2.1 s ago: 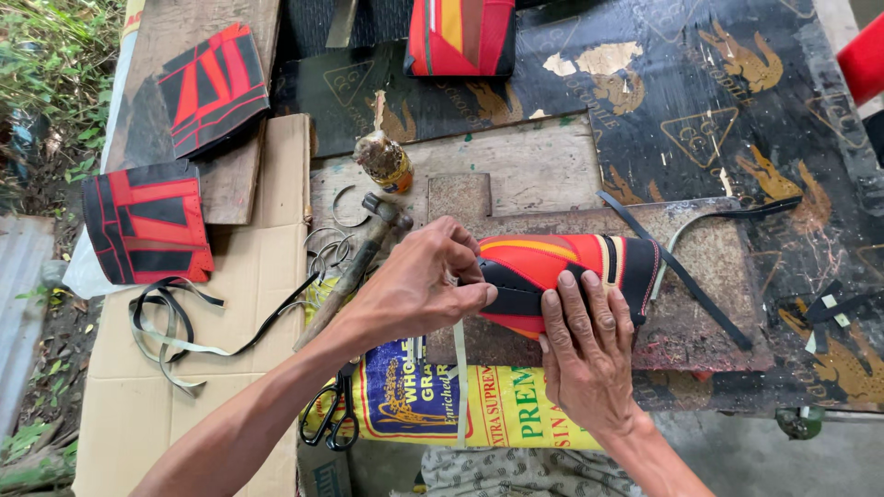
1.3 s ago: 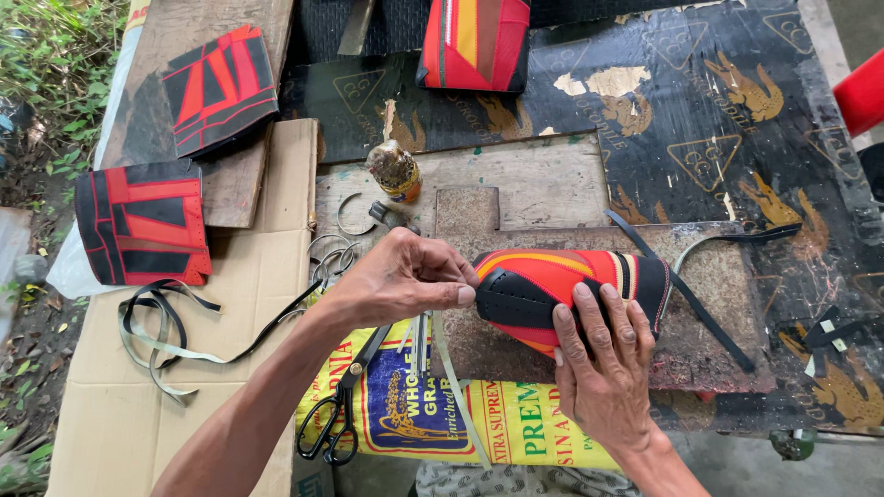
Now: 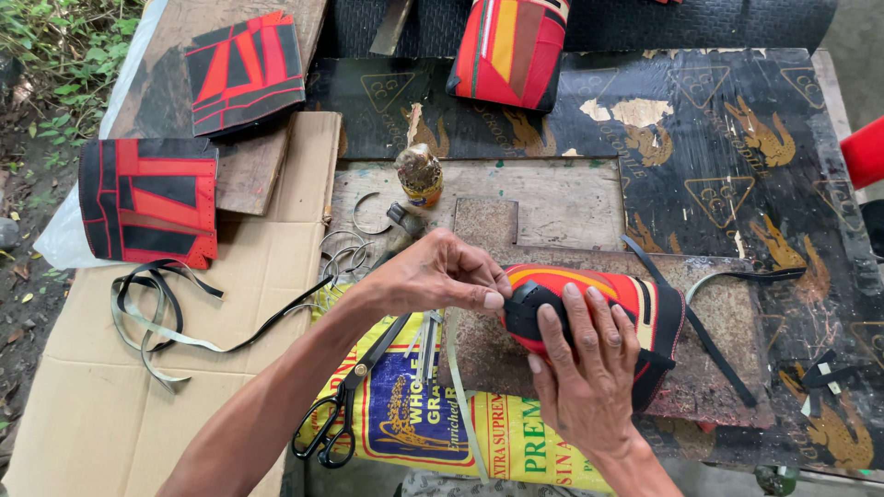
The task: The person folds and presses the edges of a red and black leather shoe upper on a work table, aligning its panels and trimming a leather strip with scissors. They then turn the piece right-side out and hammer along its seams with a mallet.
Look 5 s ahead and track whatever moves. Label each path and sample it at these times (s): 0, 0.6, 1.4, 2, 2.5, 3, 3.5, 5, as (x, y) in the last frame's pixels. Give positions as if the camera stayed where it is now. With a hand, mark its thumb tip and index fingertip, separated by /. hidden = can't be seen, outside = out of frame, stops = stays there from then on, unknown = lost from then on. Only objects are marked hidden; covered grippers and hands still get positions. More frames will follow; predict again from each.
red and black leather shoe upper: (591, 324) (604, 325) (552, 346) (518, 364) (571, 389) (567, 390) (576, 407) (571, 419)
black leather strip: (457, 373) (464, 382) (488, 364) (544, 404) (597, 441) (589, 433) (596, 442) (557, 438)
left hand: (496, 306)/(493, 306) (518, 299)/(517, 301) (570, 303)/(576, 307) (581, 430)/(568, 424) (551, 434)/(544, 426) (538, 414)/(531, 416) (547, 418)/(530, 423) (522, 426)/(495, 425)
right hand: (537, 354)/(548, 307) (514, 333)/(555, 269) (571, 325)/(591, 266) (573, 438)/(599, 378) (617, 465)/(643, 403) (610, 471)/(637, 407) (620, 485)/(649, 436) outside/(604, 448)

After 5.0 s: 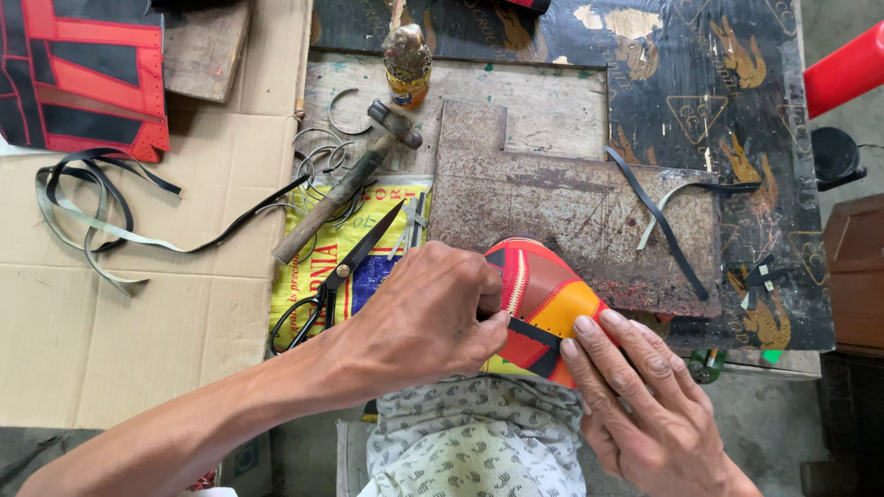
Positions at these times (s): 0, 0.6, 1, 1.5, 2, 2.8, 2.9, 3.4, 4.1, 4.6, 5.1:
red and black leather shoe upper: (546, 315) (548, 311) (533, 313) (539, 310) (552, 308) (553, 314) (552, 314) (556, 311) (609, 306) (518, 246) (526, 252)
black leather strip: (532, 333) (525, 330) (489, 324) (486, 309) (483, 299) (487, 311) (487, 311) (486, 304) (618, 312) (544, 308) (565, 309)
left hand: (502, 319)/(475, 320) (508, 321)/(482, 321) (458, 322)/(444, 310) (448, 299)/(444, 289) (459, 296)/(455, 283) (450, 306)/(437, 306) (451, 305)/(441, 304) (452, 303)/(452, 297) (533, 295)/(531, 298) (607, 285)/(597, 288) (601, 300)/(578, 301)
right hand: (598, 390)/(573, 341) (551, 390)/(538, 332) (546, 383)/(532, 329) (552, 375)/(533, 321) (532, 373)/(524, 306) (536, 373)/(527, 315) (536, 372)/(527, 314) (532, 360)/(525, 302) (625, 354)/(688, 301) (586, 326)/(634, 252) (595, 328)/(614, 273)

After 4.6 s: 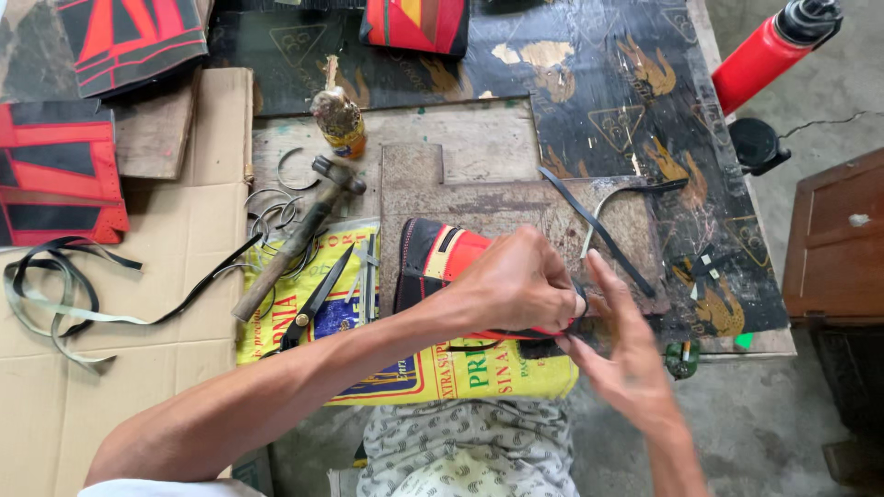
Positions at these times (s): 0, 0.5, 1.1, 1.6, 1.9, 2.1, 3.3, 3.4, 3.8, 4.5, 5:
red and black leather shoe upper: (477, 276) (486, 282) (511, 290) (524, 297) (531, 301) (535, 300) (528, 305) (526, 305) (528, 306) stops
black leather strip: (511, 334) (532, 332) (557, 329) (569, 339) (580, 342) (584, 341) (553, 332) (549, 331) (518, 329) (510, 323) (509, 317)
left hand: (566, 303)/(559, 307) (559, 318)/(541, 323) (517, 322)/(516, 316) (532, 328)/(529, 324) (544, 330)/(540, 329) (551, 330)/(547, 328) (525, 323)/(523, 319) (526, 322)/(524, 318) (494, 319)/(486, 310) (479, 314)/(477, 306) (483, 309)/(480, 302)
right hand: (563, 344)/(593, 265) (565, 347)/(571, 290) (582, 366)/(589, 305) (601, 382)/(609, 318) (615, 386)/(622, 318) (615, 382)/(623, 316) (598, 376)/(574, 330) (582, 379)/(564, 329) (567, 382)/(550, 328) (577, 380)/(559, 329) (557, 379)/(540, 321)

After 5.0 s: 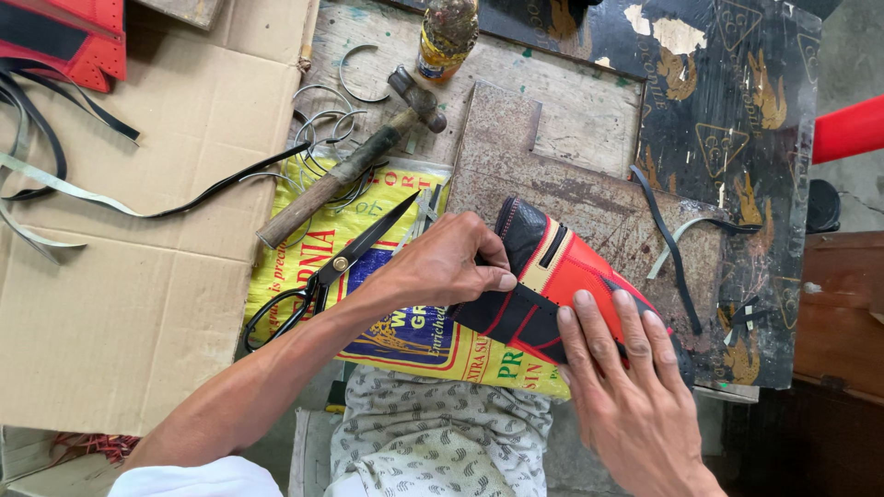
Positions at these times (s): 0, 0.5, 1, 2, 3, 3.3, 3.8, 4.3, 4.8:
red and black leather shoe upper: (559, 297) (566, 296) (573, 297) (568, 301) (564, 295) (544, 284) (546, 284) (626, 260) (528, 316)
black leather strip: (533, 297) (518, 287) (514, 283) (510, 285) (535, 298) (543, 302) (541, 296) (667, 307) (534, 257)
left hand: (507, 281)/(502, 272) (500, 278)/(496, 276) (493, 271)/(494, 271) (488, 277)/(487, 274) (515, 290)/(514, 228) (516, 286)/(520, 231) (484, 263)/(489, 248) (606, 265)/(607, 230) (527, 453)/(514, 433)
right hand: (565, 370)/(569, 311) (540, 355)/(536, 293) (545, 356)/(539, 294) unknown

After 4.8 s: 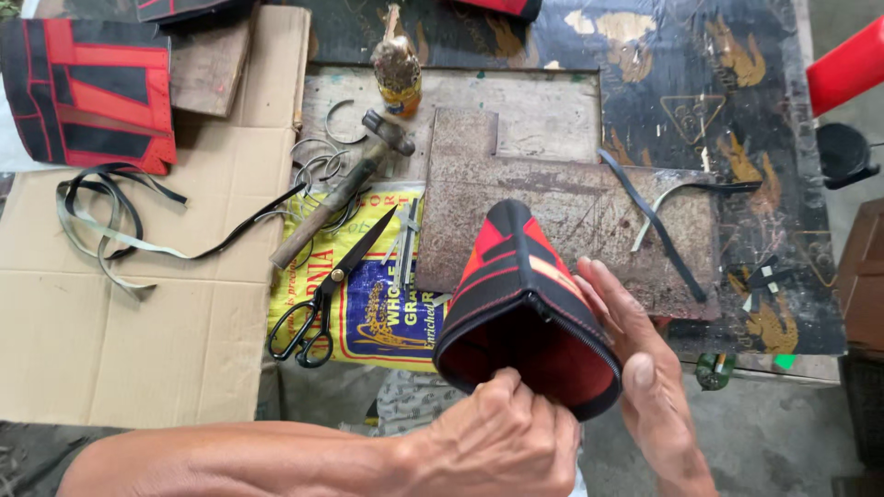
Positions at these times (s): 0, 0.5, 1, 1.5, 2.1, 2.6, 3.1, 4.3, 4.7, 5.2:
red and black leather shoe upper: (528, 311) (560, 289) (622, 222) (605, 224) (583, 217) (556, 212) (557, 246) (495, 281) (499, 282) (518, 332)
black leather strip: (525, 255) (604, 267) (678, 277) (645, 278) (613, 272) (551, 270) hidden hidden hidden hidden
black scissors: (330, 284) (330, 284) (330, 284) (330, 284) (333, 287) (325, 307) stops
metal caliper: (406, 246) (406, 246) (406, 246) (406, 246) (400, 267) (381, 253) stops
thin metal rod: hidden hidden hidden hidden (393, 235) (411, 191) (506, 151) hidden hidden hidden
left hand: (542, 442)/(526, 423) (575, 412)/(558, 398) (361, 237)/(349, 218) (405, 257)/(398, 250) (380, 270)/(388, 249) (400, 226)/(417, 215) (511, 221)/(509, 182) (518, 301)/(510, 300) (522, 296)/(515, 293) (549, 347)/(542, 343)
right hand: (623, 355)/(602, 262) (613, 332)/(623, 270) (659, 278)/(673, 256) (632, 284)/(654, 262) (598, 281)/(630, 258) (573, 284)/(587, 255) (618, 252)/(635, 182) (548, 259)/(547, 219) (550, 257)/(535, 219) (556, 298)/(547, 267)

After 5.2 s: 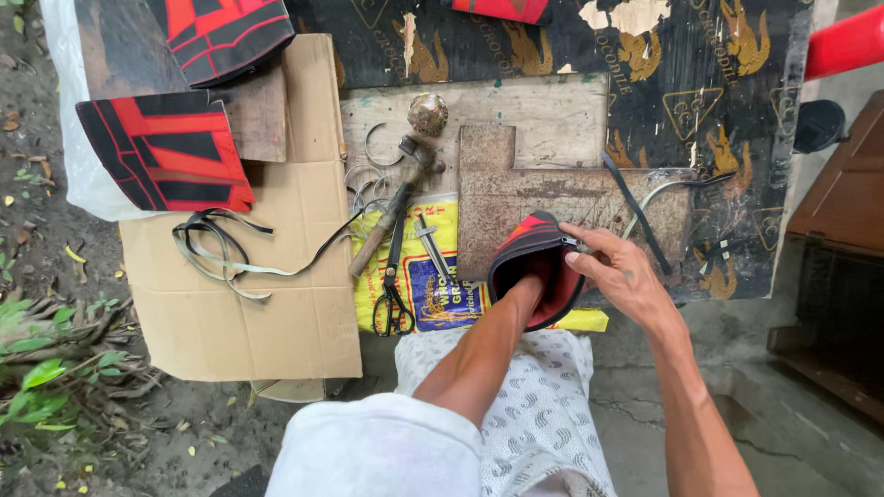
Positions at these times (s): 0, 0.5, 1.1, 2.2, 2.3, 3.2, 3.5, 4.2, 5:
red and black leather shoe upper: (539, 272) (541, 258) (525, 254) (527, 258) (527, 259) (522, 262) (508, 261) (520, 249) (561, 250)
left hand: (563, 274)/(557, 270) (570, 252)/(565, 246) (563, 273)/(559, 265) (569, 283)/(566, 272) (569, 283)/(567, 272) (570, 285)/(570, 272) (565, 280)/(564, 267) (538, 266)/(538, 244) (547, 236)/(559, 210)
right hand: (570, 259)/(562, 227) (577, 245)/(573, 215) (560, 242)/(559, 218) (561, 248)/(565, 217) (562, 247)/(565, 217) (558, 253)/(561, 221) (542, 259)/(545, 228) (558, 251)/(555, 215) (576, 259)/(587, 202)

